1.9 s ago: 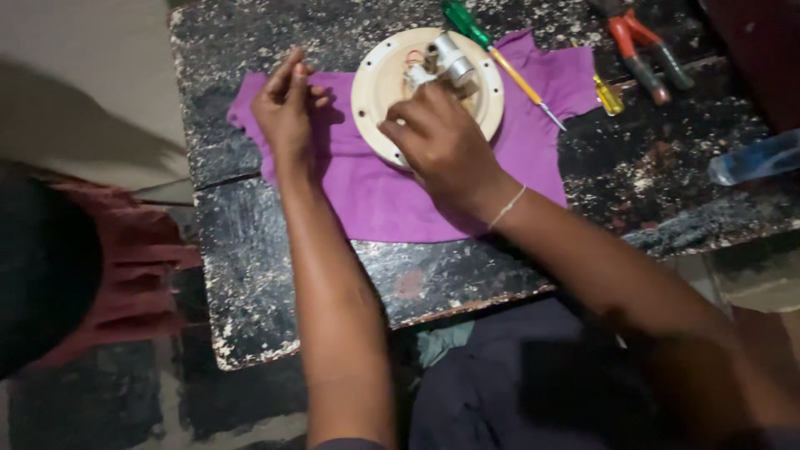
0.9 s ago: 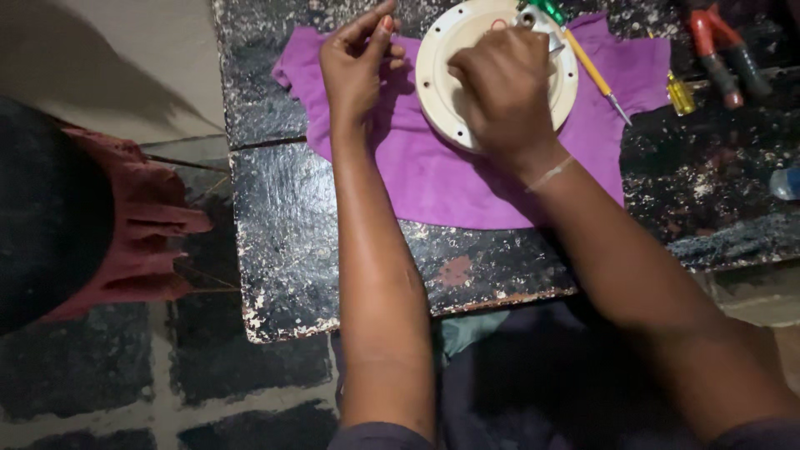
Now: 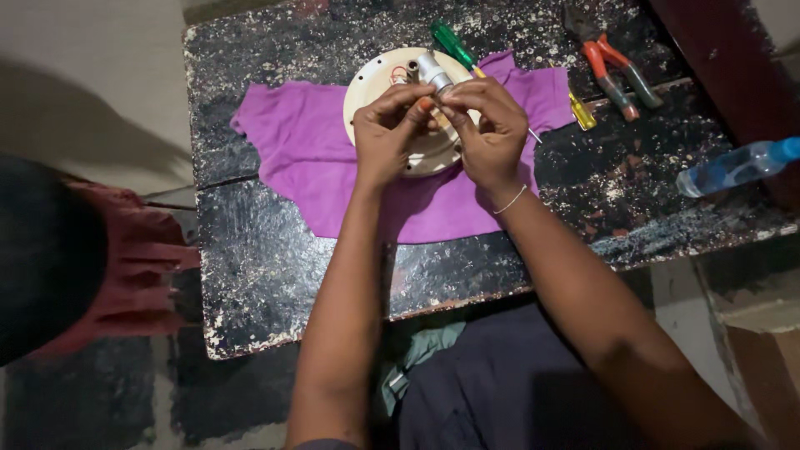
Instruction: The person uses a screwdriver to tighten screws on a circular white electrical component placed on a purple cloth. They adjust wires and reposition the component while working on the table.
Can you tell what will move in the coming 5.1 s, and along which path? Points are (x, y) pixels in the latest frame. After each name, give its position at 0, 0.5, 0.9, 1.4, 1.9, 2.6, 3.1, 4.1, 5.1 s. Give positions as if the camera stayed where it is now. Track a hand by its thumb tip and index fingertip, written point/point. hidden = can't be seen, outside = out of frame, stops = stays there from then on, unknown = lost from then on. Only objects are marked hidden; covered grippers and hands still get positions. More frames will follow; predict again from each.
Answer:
left hand: (426, 104)/(431, 89) (430, 101)/(432, 87) (435, 100)/(435, 87) (437, 104)/(434, 93) (434, 103)/(434, 88) (442, 112)/(439, 90) (437, 109)/(437, 90) (435, 111)/(439, 93) (342, 71)/(328, 70)
right hand: (443, 107)/(448, 101) (447, 102)/(452, 96) (448, 102)/(450, 99) (450, 99)/(449, 93) (451, 101)/(453, 91) (450, 100)/(451, 93) (445, 99)/(447, 96) (439, 112)/(445, 107) (487, 48)/(495, 49)

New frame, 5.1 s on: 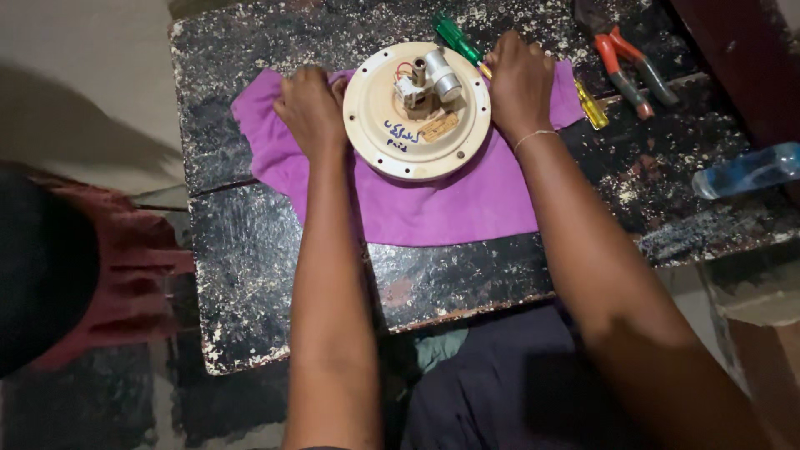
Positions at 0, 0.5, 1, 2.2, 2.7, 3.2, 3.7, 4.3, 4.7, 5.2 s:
round white fan motor housing: (416, 110) (412, 111) (392, 110) (390, 112) (391, 111) (404, 108) (422, 110) (423, 105) (416, 110) (423, 110)
small metal screw: hidden hidden hidden hidden hidden (451, 43) (420, 130) (457, 96) (480, 75) (468, 69)
left hand: (340, 81)/(326, 81) (316, 61)/(304, 61) (317, 69)/(300, 57) (326, 111)/(322, 89) (329, 112)/(324, 78) (345, 115)/(338, 77) (346, 92)/(340, 80) (336, 91)/(338, 83) (345, 100)/(347, 74) (341, 93)/(345, 72)
right hand: (490, 54)/(497, 55) (494, 48)/(500, 50) (523, 47)/(525, 49) (711, 41)/(714, 36) (754, 43)/(751, 38) (464, 60)/(460, 40) (423, 131)/(418, 123) (450, 125)/(433, 116) (506, 73)/(492, 73) (497, 76)/(471, 67)

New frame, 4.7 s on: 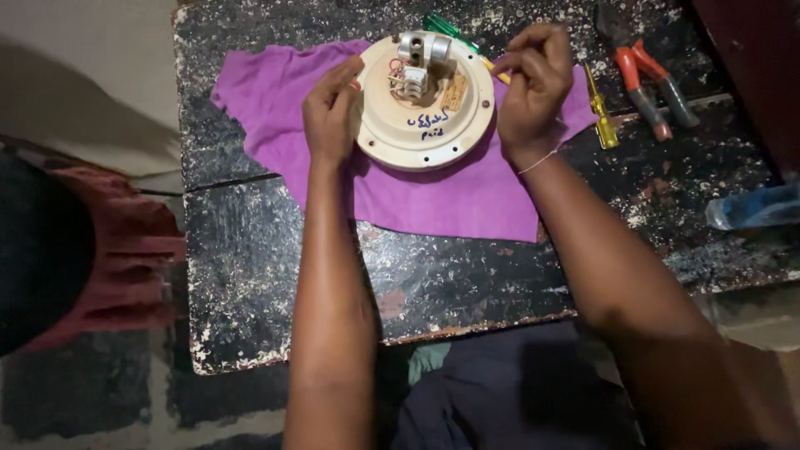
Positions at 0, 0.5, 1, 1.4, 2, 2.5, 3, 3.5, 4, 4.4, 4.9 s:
small metal screw: (492, 71) (480, 63) (481, 73) (497, 47) (431, 132) (427, 151) (432, 157) stops
right hand: (520, 70)/(505, 70) (509, 73)/(483, 62) (510, 75)/(485, 68) (503, 51)/(503, 36) (452, 135)/(434, 132) (444, 148)/(432, 137) (444, 152)/(430, 123) (436, 157)/(421, 127) (435, 154)/(426, 124) (436, 158)/(425, 129) (441, 180)/(437, 167)

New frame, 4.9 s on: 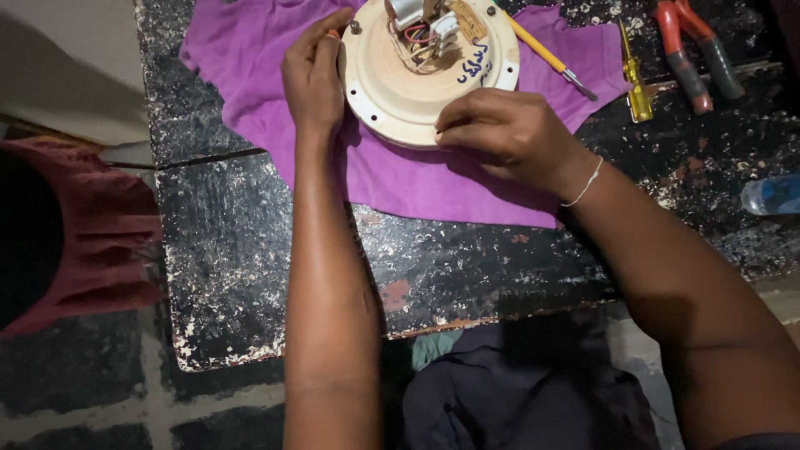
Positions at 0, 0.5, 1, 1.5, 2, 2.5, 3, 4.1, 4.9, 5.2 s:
small metal screw: (439, 134) (445, 125) (487, 68) (484, 73) (471, 75) (461, 80) (436, 112) (452, 85) (448, 95) (448, 86)
left hand: (329, 35)/(343, 13) (324, 31)/(334, 2) (446, 65)/(449, 43) (478, 74)/(487, 69) (475, 72)/(482, 65) (471, 75)/(481, 71) (445, 108)/(452, 106) (449, 90)/(452, 80) (433, 93)/(434, 91) (312, 33)/(315, 31)
right hand: (451, 157)/(446, 143) (452, 125)/(452, 121) (488, 79)/(512, 50) (500, 77)/(525, 66) (504, 80)/(518, 69) (492, 87)/(505, 66) (461, 125)/(470, 100) (472, 92)/(470, 73) (472, 95)/(466, 85) (459, 98)/(461, 83)

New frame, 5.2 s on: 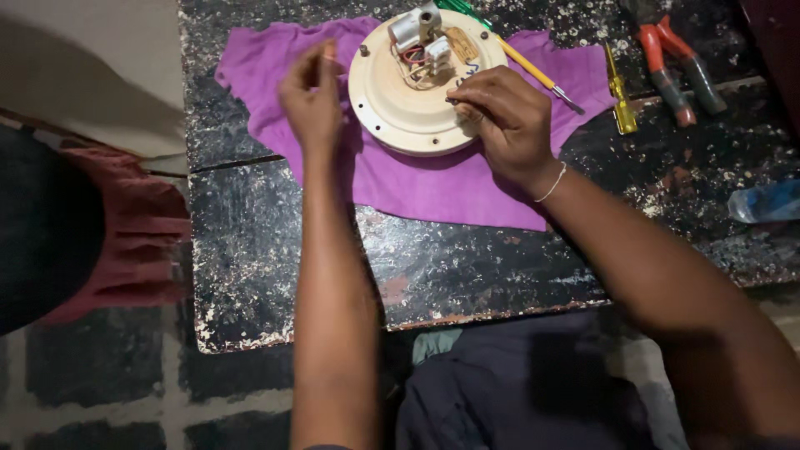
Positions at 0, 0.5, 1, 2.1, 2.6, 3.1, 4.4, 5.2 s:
green-handled screwdriver with yellow shaft: (506, 48) (506, 48) (506, 48) (506, 48) (506, 48) (506, 48) (545, 30) (523, 49)
small metal screw: (450, 100) (446, 122) (445, 142) (449, 149) (446, 145) (444, 140) (444, 140) (461, 136)
left hand: (329, 52)/(332, 50) (364, 60)/(368, 43) (359, 63)/(365, 42) (360, 65)/(367, 50) (360, 62)/(367, 47) (365, 54)/(368, 43) (366, 55)/(366, 38) (363, 54)/(358, 63)
right hand: (453, 106)/(455, 94) (448, 122)/(445, 114) (450, 140)/(444, 131) (455, 149)/(452, 137) (456, 153)/(447, 143) (620, 15)/(634, 12) (539, 38)/(554, 34) (481, 99)/(486, 48)

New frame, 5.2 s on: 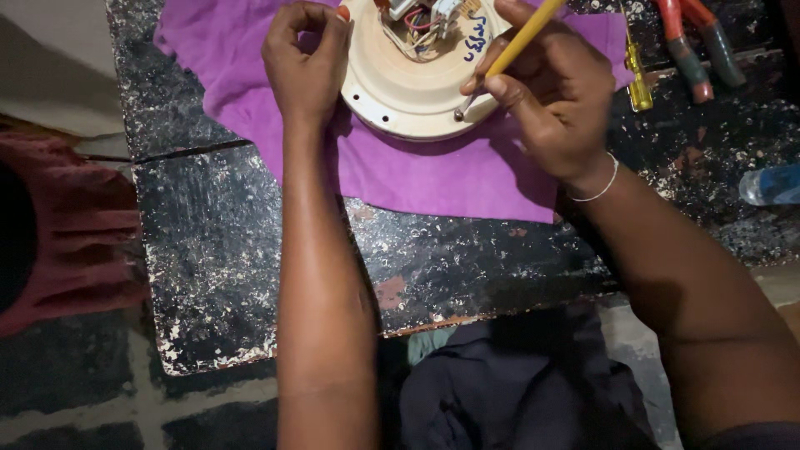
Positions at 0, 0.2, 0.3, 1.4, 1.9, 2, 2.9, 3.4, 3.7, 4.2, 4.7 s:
green-handled screwdriver with yellow shaft: (545, 13) (532, 9) (532, 10) (572, 10) outside outside outside outside (545, 11) outside (559, 45)
left hand: (337, 13)/(331, 25) (337, 13)/(331, 28) (337, 11)/(331, 26) (333, 10)/(326, 24) (241, 6)/outside (289, 59)/(311, 46) outside (278, 8)/(300, 14) (315, 4)/(326, 4) (331, 5)/outside (332, 8)/(343, 0)
right hand: (493, 75)/(503, 10) (484, 79)/(494, 20) (483, 79)/(494, 19) (465, 96)/(484, 74) (484, 80)/(493, 70) (483, 82)/(489, 73) (469, 88)/(478, 75) (470, 85)/(480, 45) (452, 101)/(477, 72) (471, 89)/(477, 77) (452, 106)/(468, 93)

